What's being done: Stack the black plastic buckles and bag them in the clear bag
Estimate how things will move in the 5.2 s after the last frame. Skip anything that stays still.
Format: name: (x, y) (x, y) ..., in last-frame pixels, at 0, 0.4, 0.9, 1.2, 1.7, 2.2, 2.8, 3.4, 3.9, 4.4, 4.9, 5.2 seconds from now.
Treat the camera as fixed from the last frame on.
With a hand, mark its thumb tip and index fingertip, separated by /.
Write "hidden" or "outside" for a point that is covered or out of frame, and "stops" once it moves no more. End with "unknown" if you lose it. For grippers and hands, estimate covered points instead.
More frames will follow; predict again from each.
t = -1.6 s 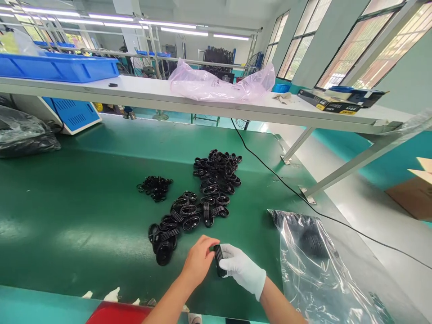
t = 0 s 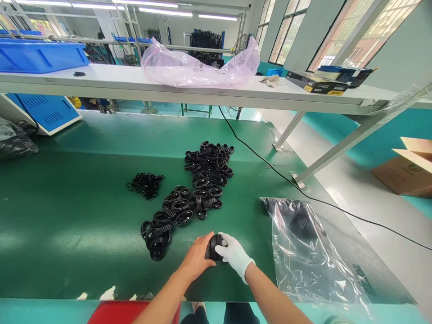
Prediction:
small bundle of black buckles: hidden hidden (174, 224) (171, 220) (197, 247) (204, 249) (211, 245) (210, 246) hidden hidden hidden hidden
small bundle of black buckles: hidden hidden hidden hidden (157, 252) (157, 252) (157, 252) (157, 252) (155, 250) (199, 241) (208, 249) (207, 251)
left hand: (213, 264)/(213, 233) (215, 264)/(215, 233) (182, 227)/(182, 229) (180, 222)/(179, 221) (193, 250)/(189, 249) (203, 265)/(205, 236) (215, 260)/(213, 232) (216, 262)/(214, 233) (152, 246)/(152, 241) (201, 253)/(205, 256) (198, 263)/(210, 237) (199, 268)/(210, 239)

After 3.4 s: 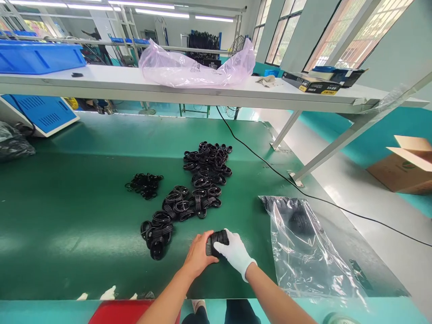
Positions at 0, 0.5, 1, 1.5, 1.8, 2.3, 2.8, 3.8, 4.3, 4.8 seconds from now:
small bundle of black buckles: (157, 250) (155, 249) (199, 240) (208, 248) (207, 249) (206, 247) hidden hidden hidden hidden
left hand: (216, 260)/(214, 232) (152, 245)/(153, 240) (201, 252)/(205, 254) (198, 261)/(210, 236) (200, 266)/(209, 237) (209, 261)/(207, 234) (201, 251)/(200, 232) (199, 262)/(201, 234) (202, 261)/(204, 233) (208, 262)/(205, 237)
right hand: (219, 243)/(224, 230) (216, 245)/(222, 234) (216, 245)/(224, 232) (216, 244)/(225, 230) (216, 245)/(224, 231) (216, 244)/(224, 230) (211, 245)/(223, 235) (211, 246)/(223, 234) (207, 246)/(229, 229) (211, 249)/(227, 224)

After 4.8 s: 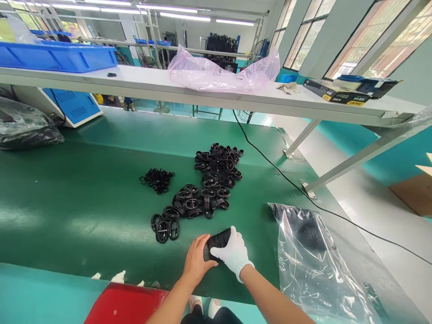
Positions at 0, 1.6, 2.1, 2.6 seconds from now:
clear plastic bag: (315, 260) (315, 260) (322, 252) (340, 259)
stack of black buckles: (219, 243) (244, 240) outside (360, 321)
left hand: (213, 262)/(211, 236) (235, 251)/(237, 229) (294, 282)/(295, 279) (307, 277)/(302, 279)
right hand: (216, 249)/(234, 227) (242, 251)/(268, 233) outside/(358, 323) outside/(354, 287)

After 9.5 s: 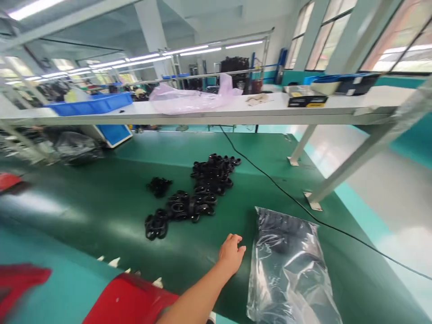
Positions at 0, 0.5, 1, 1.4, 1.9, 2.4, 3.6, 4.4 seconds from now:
stack of black buckles: hidden hidden (163, 233) (194, 240) (203, 247) (201, 242) (188, 246) (186, 244)
small bundle of black buckles: (151, 232) (151, 232) (153, 242) (176, 253) (176, 248) (168, 245) (161, 241) hidden
left hand: (243, 247)/(243, 240) (141, 236)/(142, 235) (150, 245)/(151, 242) (175, 261)/(174, 255) (171, 241)/(175, 239) (165, 238)/(164, 241) (185, 236)/(193, 236) (183, 234)/(192, 230)

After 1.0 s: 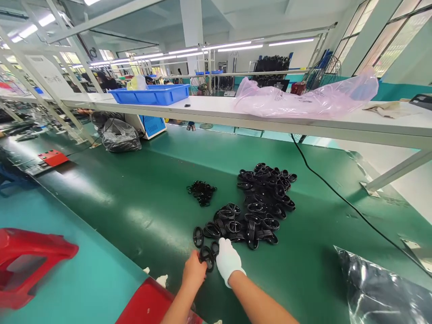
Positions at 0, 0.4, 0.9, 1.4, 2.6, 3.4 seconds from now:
stack of black buckles: (215, 249) (264, 273) (278, 287) (269, 275) (279, 293) (283, 293)
small bundle of black buckles: (206, 259) (242, 285) (243, 280) (240, 277) (242, 276) hidden
left hand: (202, 262)/(202, 258) (241, 296)/(236, 286) (232, 266)/(233, 263) (228, 262)/(225, 265) (264, 271)/(275, 275) (259, 267)/(271, 264)
right hand: (225, 253)/(220, 243) (275, 269)/(266, 271) (294, 278)/(280, 265) (265, 280)/(268, 264) (287, 279)/(269, 280) (280, 295)/(272, 279)

